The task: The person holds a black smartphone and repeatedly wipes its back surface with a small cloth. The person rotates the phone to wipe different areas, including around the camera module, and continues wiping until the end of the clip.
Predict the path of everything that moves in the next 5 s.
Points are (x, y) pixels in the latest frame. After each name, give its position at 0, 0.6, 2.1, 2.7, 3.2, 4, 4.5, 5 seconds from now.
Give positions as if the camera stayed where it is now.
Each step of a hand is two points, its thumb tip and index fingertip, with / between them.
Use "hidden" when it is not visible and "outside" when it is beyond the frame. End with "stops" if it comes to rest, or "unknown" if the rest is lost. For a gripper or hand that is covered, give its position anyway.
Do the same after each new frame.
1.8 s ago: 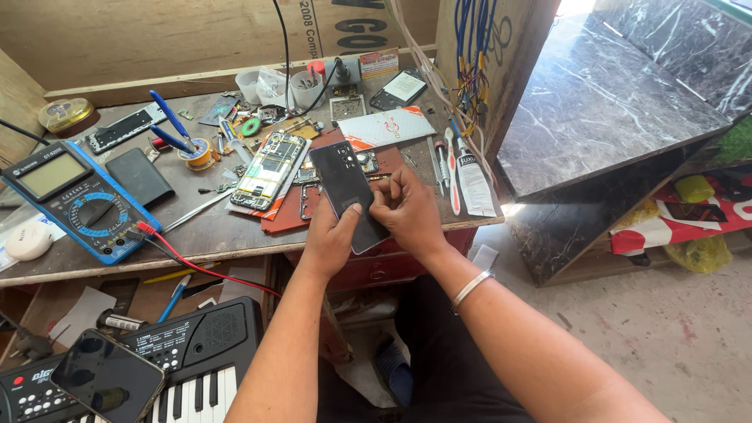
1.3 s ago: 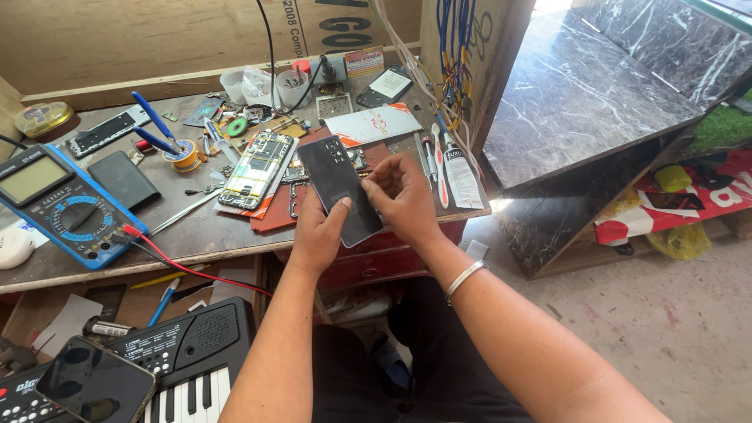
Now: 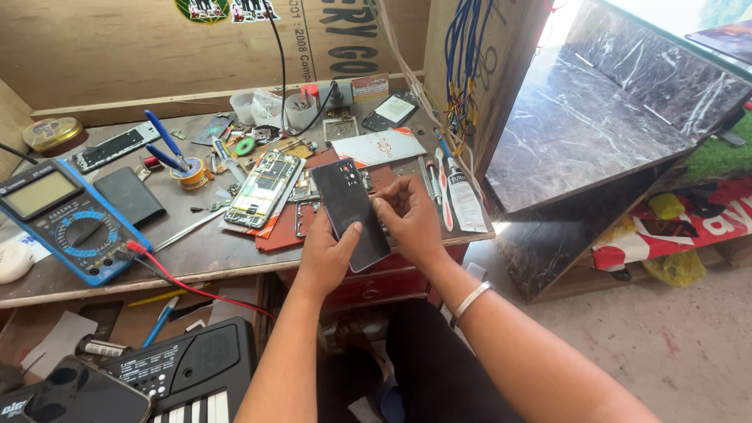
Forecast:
black smartphone: (350, 214) (355, 223) (352, 223) (357, 225) (362, 230) (357, 234) (362, 241) (363, 240)
left hand: (358, 224)/(356, 199) (358, 237)/(353, 205) (359, 238)/(351, 205) (364, 236)/(355, 204) (365, 241)/(363, 212) (360, 245)/(357, 210) (364, 252)/(365, 215) (363, 251)/(365, 216)
right hand: (378, 202)/(391, 196) (379, 217)/(391, 218) (383, 211)/(400, 203) (381, 210)/(395, 207) (383, 210)/(392, 204) (388, 223)/(406, 210) (384, 217)/(394, 215) (388, 216)/(402, 211)

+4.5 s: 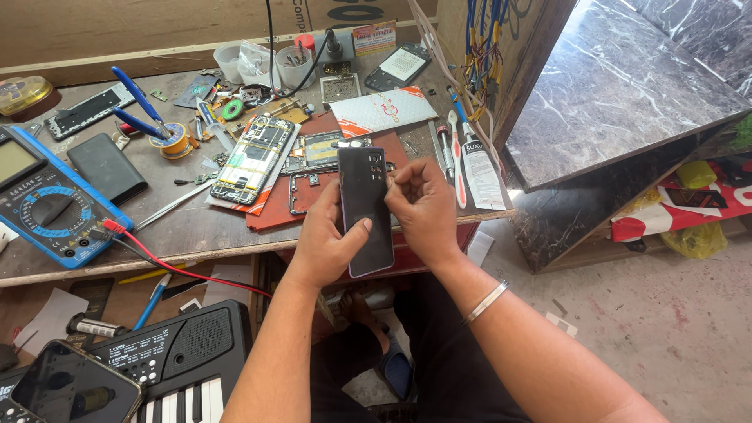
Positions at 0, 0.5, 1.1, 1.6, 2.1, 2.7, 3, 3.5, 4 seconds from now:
right hand: (389, 183)/(401, 180) (394, 182)/(410, 176) (395, 183)/(412, 180) (392, 184)/(414, 191) (390, 183)/(409, 182) (398, 180)/(416, 180) (390, 181)/(413, 182) (410, 191)/(427, 192) (406, 201)/(413, 189)

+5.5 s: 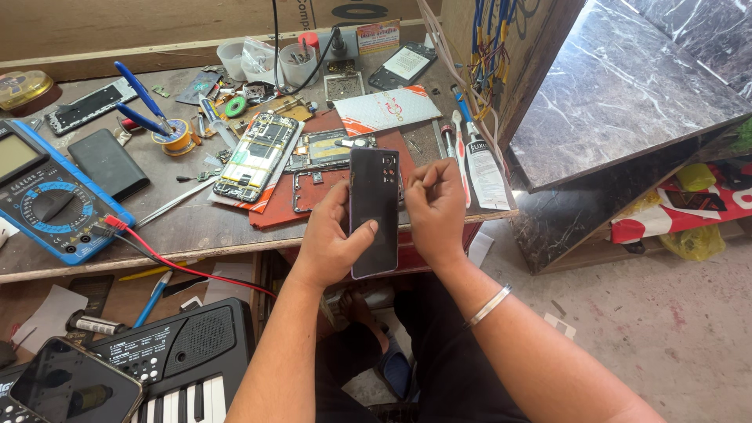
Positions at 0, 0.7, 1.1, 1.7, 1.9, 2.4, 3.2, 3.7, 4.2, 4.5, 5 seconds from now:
left hand: (373, 225)/(374, 187) (367, 214)/(365, 178) (366, 208)/(370, 183) (371, 214)/(375, 190) (370, 214)/(374, 188) (365, 216)/(374, 195) (357, 216)/(366, 192) (359, 216)/(369, 193) (357, 217)/(364, 189) (360, 225)/(369, 201) (370, 221)/(375, 196)
right hand: (412, 186)/(427, 184) (425, 205)/(424, 199) (418, 186)/(423, 181) (407, 150)/(418, 144) (403, 155)/(412, 151) (402, 157)/(420, 165) (396, 161)/(416, 160) (404, 158)/(423, 151) (396, 161)/(413, 153) (394, 176)/(418, 170) (402, 168)/(421, 168)

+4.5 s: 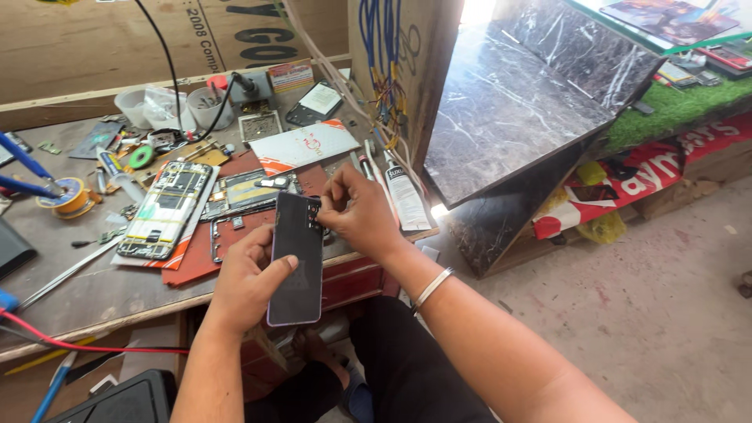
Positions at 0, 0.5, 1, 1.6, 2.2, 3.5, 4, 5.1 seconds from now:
black smartphone: (296, 258) (302, 254) (291, 249) (295, 248) (294, 203) (259, 231) (270, 233) (269, 234)
left hand: (292, 262)/(299, 236) (301, 257)/(304, 230) (285, 253)/(289, 219) (293, 253)/(298, 230) (212, 240)/(282, 222) (275, 230)/(289, 228) (285, 234)/(296, 235) (284, 236)/(294, 236)
right hand: (321, 208)/(343, 200) (328, 199)/(345, 198) (350, 198)/(359, 188) (327, 195)/(337, 182) (344, 176)/(359, 146) (314, 228)/(316, 216) (315, 237)/(319, 228) (338, 231)/(334, 217)

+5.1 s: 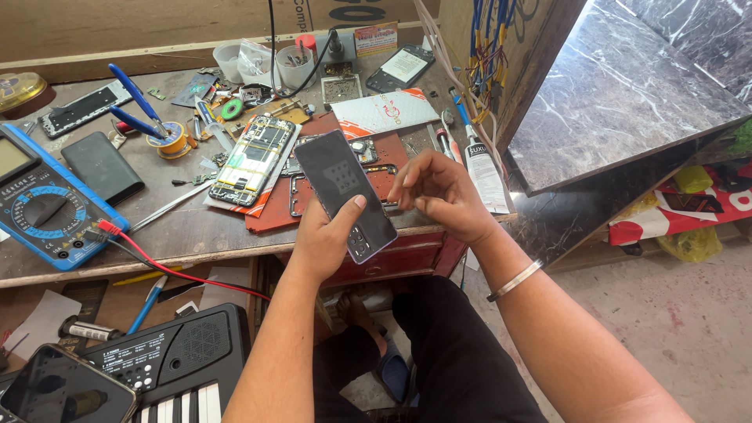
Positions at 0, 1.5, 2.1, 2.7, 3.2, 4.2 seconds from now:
right hand: (416, 201)/(413, 186) (390, 199)/(399, 179) (387, 205)/(409, 196) (391, 201)/(410, 190) (391, 206)/(411, 193) (392, 203)/(415, 201)

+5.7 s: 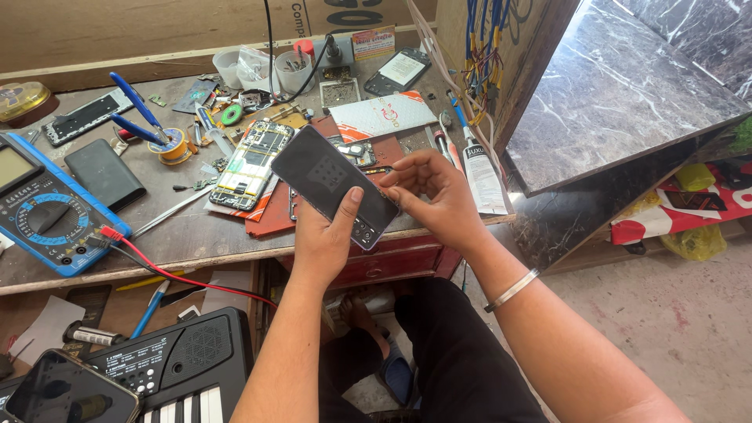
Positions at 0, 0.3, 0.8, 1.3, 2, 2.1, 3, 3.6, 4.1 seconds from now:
black smartphone: (335, 188) (339, 188) (346, 193) (342, 193) (346, 198) (346, 199) (340, 192) (364, 205) (381, 239)
left hand: (357, 190)/(359, 187) (361, 191)/(364, 190) (363, 198)/(369, 200) (360, 195)/(368, 196) (365, 201)/(368, 205) (368, 202)/(369, 208) (358, 194)/(365, 199) (371, 207)/(375, 204) (390, 243)/(386, 244)
right hand: (397, 194)/(402, 172) (392, 197)/(399, 182) (389, 202)/(401, 192) (394, 202)/(405, 188) (388, 209)/(409, 199) (387, 210)/(409, 201) (411, 225)/(407, 213) (393, 200)/(404, 181) (407, 185)/(403, 171)

